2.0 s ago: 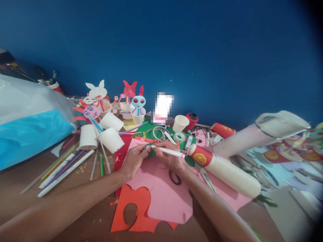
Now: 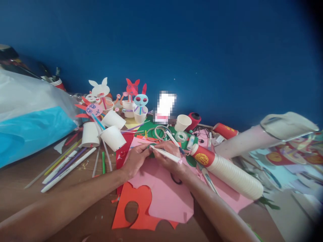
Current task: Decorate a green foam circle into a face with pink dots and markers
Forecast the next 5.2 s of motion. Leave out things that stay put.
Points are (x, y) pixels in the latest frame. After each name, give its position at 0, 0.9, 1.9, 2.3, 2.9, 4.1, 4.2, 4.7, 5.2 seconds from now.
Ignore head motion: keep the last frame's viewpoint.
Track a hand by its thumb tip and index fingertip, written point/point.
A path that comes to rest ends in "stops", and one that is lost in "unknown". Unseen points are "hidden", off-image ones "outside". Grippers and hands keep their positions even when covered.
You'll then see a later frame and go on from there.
white marker with pink cap: (167, 155) (176, 145) (177, 149) (172, 153) (171, 152) (172, 153) (172, 153) (174, 151) (172, 154)
right hand: (156, 150)/(154, 150) (166, 139)/(164, 135) (169, 142)/(159, 139) (160, 149)/(160, 149) (160, 148)/(158, 148) (161, 148)/(160, 148) (161, 147)/(160, 148) (163, 146)/(160, 143) (161, 148)/(157, 147)

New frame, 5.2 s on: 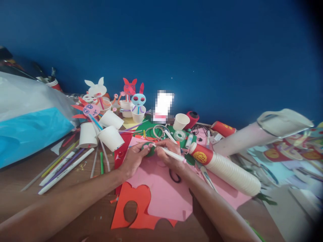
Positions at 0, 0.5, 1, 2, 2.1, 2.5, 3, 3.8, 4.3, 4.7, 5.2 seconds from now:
white marker with pink cap: (170, 153) (169, 156) (168, 155) (168, 157) (167, 158) (167, 158) (168, 156) (168, 158) (172, 150) (167, 152) (171, 147)
green foam circle with pink dots: (149, 149) (150, 150) (148, 148) (149, 148) (148, 148) (148, 148) (149, 149) (149, 148) (148, 148) (148, 147) (153, 142)
left hand: (152, 147)/(154, 143) (153, 147)/(155, 143) (151, 146)/(153, 145) (150, 146)/(153, 144) (151, 146)/(153, 144) (151, 146)/(153, 145) (150, 146)/(153, 142) (151, 145)/(153, 143) (150, 146)/(152, 142) (150, 146)/(153, 142) (150, 146)/(150, 148)
right hand: (159, 147)/(155, 146) (158, 146)/(155, 145) (158, 148)/(157, 146) (159, 149)/(156, 147) (158, 150)/(155, 148) (158, 150)/(155, 149) (160, 147)/(157, 145) (158, 150)/(155, 148) (163, 140)/(162, 133) (157, 145)/(157, 138) (161, 141)/(163, 134)

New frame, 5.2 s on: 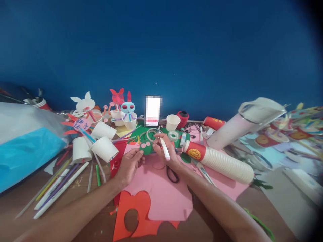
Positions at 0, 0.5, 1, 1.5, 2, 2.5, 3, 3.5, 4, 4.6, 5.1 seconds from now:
white marker with pink cap: (165, 149) (166, 148) (168, 146) (168, 146) (168, 146) (164, 150) (173, 156) (171, 161) (169, 162) (150, 164) (160, 161)
green foam circle with pink dots: (146, 147) (147, 147) (150, 144) (150, 144) (150, 144) (145, 148) (143, 148) (143, 149) (143, 149) (133, 144) (141, 146)
left hand: (144, 151)/(144, 153) (143, 150)/(143, 153) (145, 152)/(143, 154) (140, 148)/(137, 160) (143, 151)/(143, 152) (144, 151)/(143, 154) (142, 151)/(140, 154) (142, 152)/(140, 155) (142, 152)/(139, 155) (137, 148)/(133, 150) (143, 151)/(142, 151)
right hand: (154, 145)/(155, 137) (154, 145)/(155, 137) (157, 142)/(159, 135) (158, 142)/(158, 135) (157, 142)/(159, 135) (154, 145)/(155, 138) (166, 148)/(164, 140) (174, 155)/(165, 150) (172, 162)/(161, 152) (158, 171)/(152, 165) (160, 168)/(156, 161)

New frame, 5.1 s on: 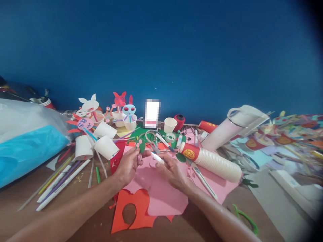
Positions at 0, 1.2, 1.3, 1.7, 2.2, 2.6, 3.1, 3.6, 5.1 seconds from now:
white marker with pink cap: (157, 158) (153, 168) (152, 169) (152, 164) (148, 172) (144, 169) (156, 159) (154, 183) (154, 183)
green foam circle with pink dots: (140, 145) (151, 158) (152, 158) (140, 144) (144, 148) (143, 144) (140, 139) (149, 148) (157, 150)
left hand: (143, 149)/(141, 150) (150, 159)/(153, 153) (150, 159)/(154, 154) (143, 148)/(141, 148) (145, 152)/(145, 151) (143, 147)/(144, 146) (139, 142)/(139, 143) (147, 149)/(148, 151) (151, 152)/(153, 156)
right hand: (157, 164)/(154, 159) (158, 170)/(160, 171) (157, 170)/(160, 172) (158, 166)/(158, 167) (153, 176)/(153, 178) (150, 174)/(149, 175) (161, 162)/(161, 163) (163, 155)/(159, 157) (162, 153)/(164, 159)

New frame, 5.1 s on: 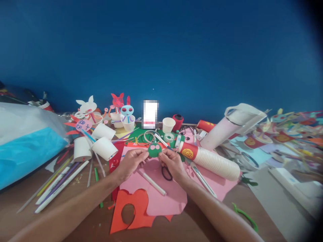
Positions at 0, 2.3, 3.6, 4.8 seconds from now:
white marker with pink cap: (152, 183) hidden (161, 152) (170, 145)
green foam circle with pink dots: (155, 150) (117, 115) (138, 136) hidden
left hand: (149, 151)/(150, 156) (115, 124)/(113, 126) (137, 142)/(132, 146) unknown

